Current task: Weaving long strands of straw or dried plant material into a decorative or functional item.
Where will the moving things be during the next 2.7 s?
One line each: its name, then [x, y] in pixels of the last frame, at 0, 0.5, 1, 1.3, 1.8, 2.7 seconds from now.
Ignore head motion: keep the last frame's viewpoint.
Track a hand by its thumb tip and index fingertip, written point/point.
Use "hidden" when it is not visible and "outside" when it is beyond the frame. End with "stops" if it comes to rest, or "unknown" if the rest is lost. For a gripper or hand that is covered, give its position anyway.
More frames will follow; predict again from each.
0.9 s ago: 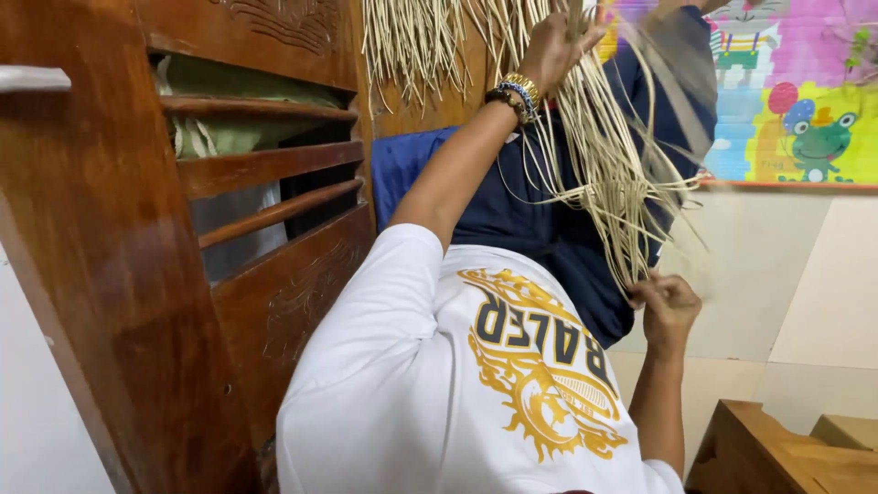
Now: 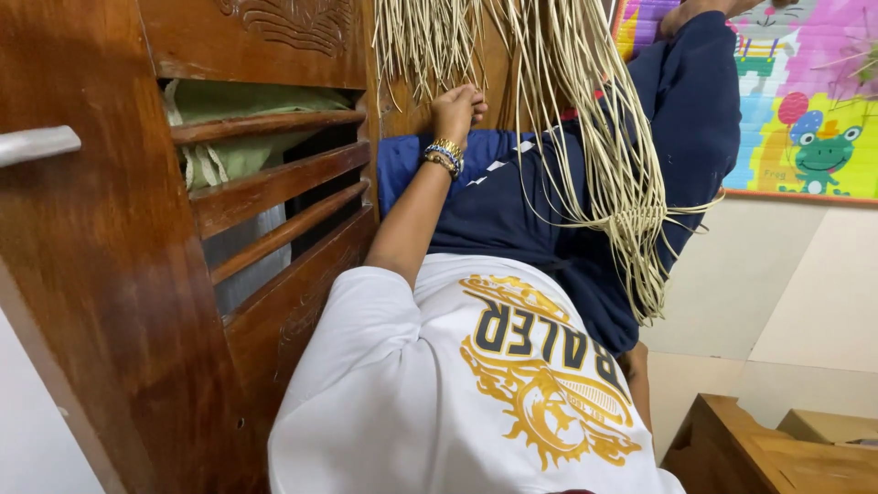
single straw strand: hidden hidden hidden hidden [462, 54] [515, 205]
left hand: [472, 90]/[474, 87] [475, 82]/[475, 81] [467, 88]/[469, 83] [459, 88]/[460, 90] [465, 112]/[465, 107] [425, 305]/[421, 302]
right hand: [649, 332]/[626, 338] [638, 328]/[627, 333] [631, 329]/[625, 332] [625, 330]/[622, 333] [674, 333]/[673, 338] [581, 256]/[533, 257]

